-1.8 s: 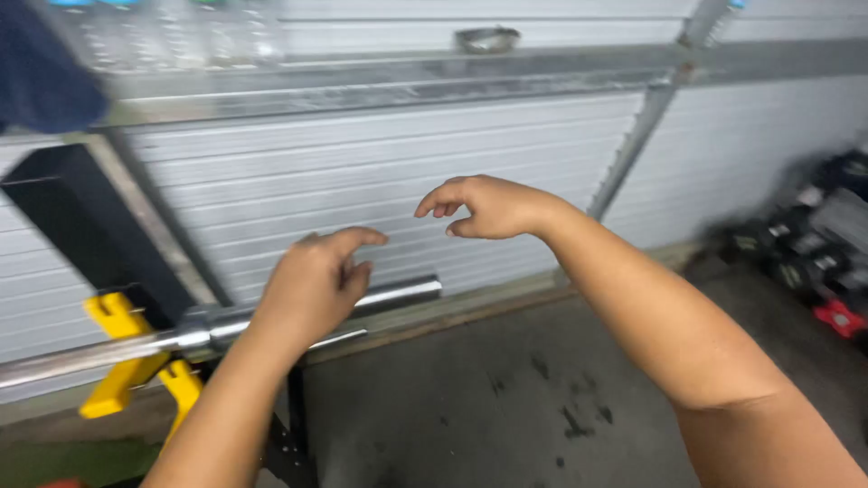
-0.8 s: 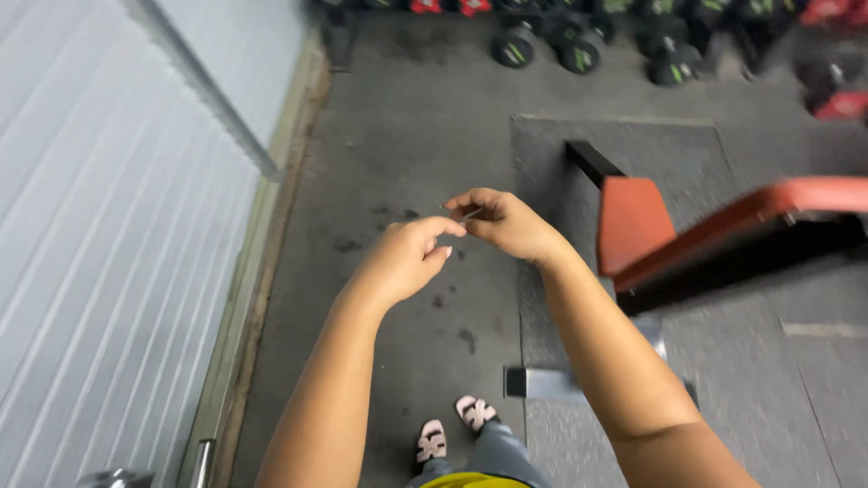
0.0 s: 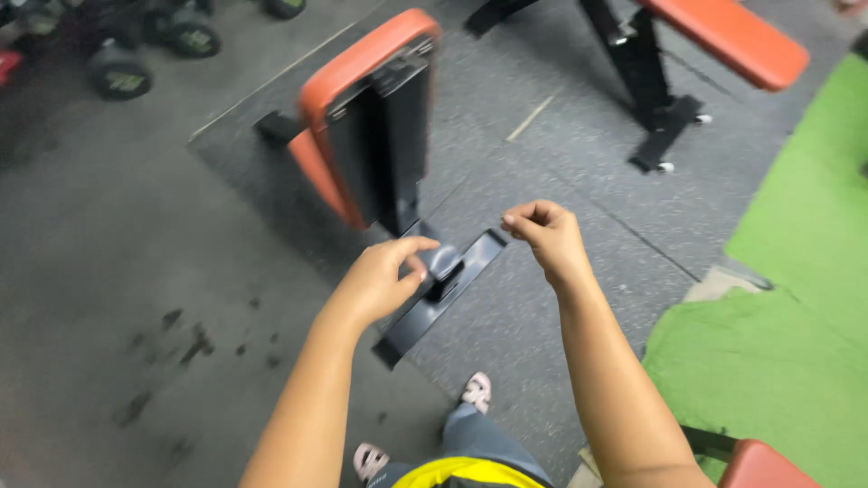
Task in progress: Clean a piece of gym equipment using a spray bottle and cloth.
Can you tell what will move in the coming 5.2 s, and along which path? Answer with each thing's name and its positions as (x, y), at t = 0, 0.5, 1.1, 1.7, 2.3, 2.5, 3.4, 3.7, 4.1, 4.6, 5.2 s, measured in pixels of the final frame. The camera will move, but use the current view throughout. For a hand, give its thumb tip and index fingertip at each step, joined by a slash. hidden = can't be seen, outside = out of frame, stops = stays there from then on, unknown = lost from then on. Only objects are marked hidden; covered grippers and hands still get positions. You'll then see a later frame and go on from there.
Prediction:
left hand: (423, 277)/(436, 246) (633, 190)/(650, 166) (830, 65)/(851, 53) outside outside outside outside outside outside outside outside
right hand: (509, 217)/(511, 217) (731, 175)/(726, 169) outside outside outside outside outside outside outside outside outside

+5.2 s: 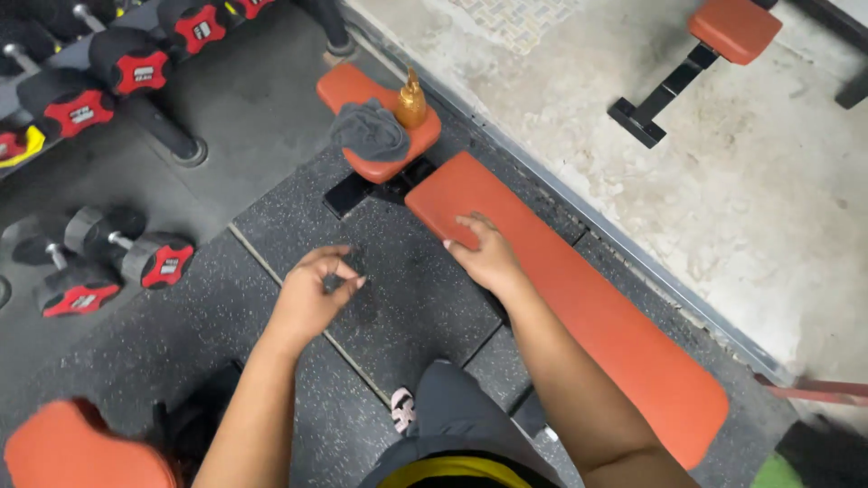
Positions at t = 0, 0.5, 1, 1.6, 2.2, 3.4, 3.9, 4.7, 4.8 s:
gold spray bottle: (411, 103) (411, 103) (411, 103) (412, 107) (374, 32) outside outside outside outside
dark gray cloth: (369, 130) (369, 130) (381, 133) (436, 176) (429, 77) outside outside outside outside
left hand: (359, 284)/(352, 278) (360, 120)/(350, 115) (355, 95)/(358, 84) (410, 119)/(419, 89) (371, 38)/(382, 16) outside outside outside outside
right hand: (449, 244)/(460, 217) (416, 165)/(424, 155) (361, 160)/(372, 140) (444, 151)/(454, 150) (432, 42)/(439, 47) outside outside outside outside

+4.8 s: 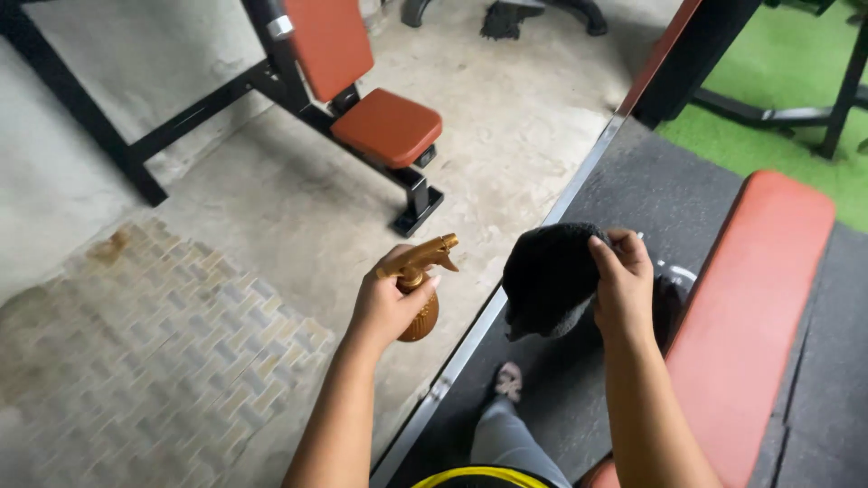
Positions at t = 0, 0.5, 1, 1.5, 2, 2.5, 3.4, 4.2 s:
gold spray bottle: (416, 289) (535, 102) outside outside outside outside outside outside
dark gray cloth: (551, 279) (610, 97) outside outside outside outside outside outside
left hand: (435, 281)/(428, 256) (548, 102)/(539, 57) outside outside outside outside outside outside
right hand: (595, 240)/(598, 240) (661, 57)/(666, 55) outside outside outside outside outside outside

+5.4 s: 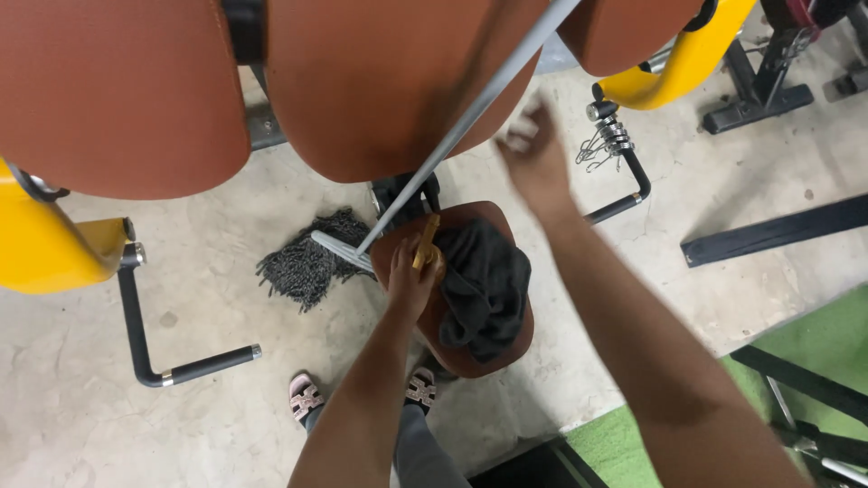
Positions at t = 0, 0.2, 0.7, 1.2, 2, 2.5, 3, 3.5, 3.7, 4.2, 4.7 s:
gold spray bottle: (427, 248) (427, 247) (426, 246) (424, 257) (433, 270) (429, 276) (429, 276) (429, 276) hidden hidden hidden
gray-handled string mop: (445, 149) (448, 139) (422, 127) (422, 147) (411, 145) (374, 172) (174, 254) outside outside outside outside
left hand: (438, 262)/(416, 234) (439, 264)/(411, 239) (436, 262)/(409, 231) (426, 270)/(417, 249) (443, 298)/(411, 242) (394, 312)/(359, 248) (281, 314)/(233, 267) (160, 378)/(149, 369) (65, 457)/(55, 451) outside outside
right hand: (498, 141)/(528, 94) (499, 55)/(539, 26) (446, 70)/(460, 59) (447, 89)/(462, 75) (417, 105)/(431, 88) (381, 140)/(382, 130) (47, 369)/(53, 330) outside unknown

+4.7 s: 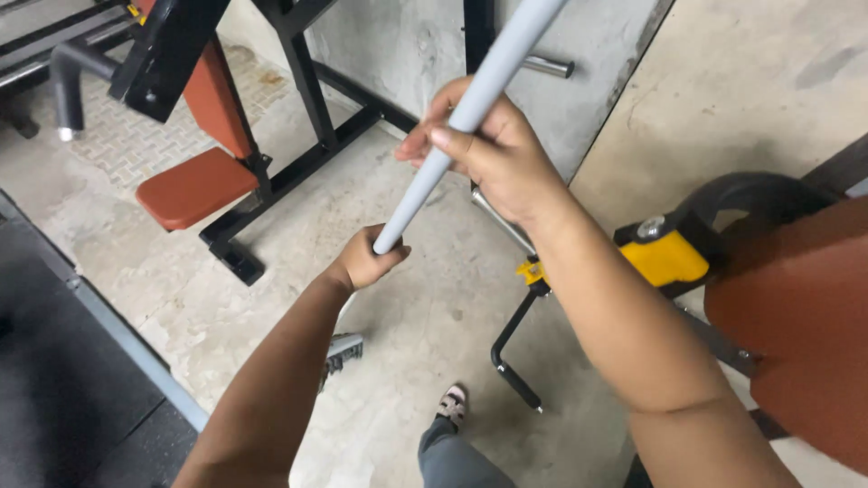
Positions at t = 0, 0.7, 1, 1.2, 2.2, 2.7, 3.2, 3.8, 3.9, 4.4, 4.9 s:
gray-handled string mop: (411, 203) (500, 70) (523, 53) (544, 56) (583, 62) (588, 59) (572, 29) (576, 21) (579, 24) (615, 38) (620, 36)
left hand: (405, 251)/(394, 252) (482, 128)/(480, 123) (502, 110)/(506, 98) (521, 107)/(521, 99) (568, 110)/(564, 99) (588, 82)/(569, 74) (555, 56)/(538, 40) (541, 49)/(530, 39) (543, 47)/(531, 39) (571, 50)/(563, 46) (578, 52)/(572, 50)
right hand: (435, 131)/(438, 119) outside outside outside (604, 6)/outside (603, 14)/(615, 2) outside outside outside (634, 3)/(654, 3) outside/(662, 2)

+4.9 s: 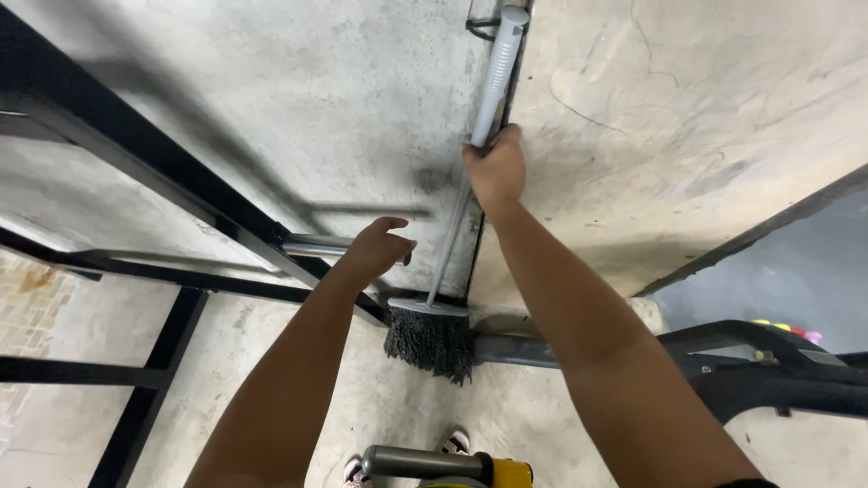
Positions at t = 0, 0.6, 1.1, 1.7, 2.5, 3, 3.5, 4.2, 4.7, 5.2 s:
gray-handled string mop: (461, 203) (444, 218) stops
left hand: (414, 243)/(404, 225) (421, 264)/(408, 240) (388, 359)/(386, 324) outside outside outside outside outside outside outside
right hand: (465, 145)/(495, 142) (451, 177)/(509, 159) (419, 335)/(440, 324) outside outside outside outside outside outside outside

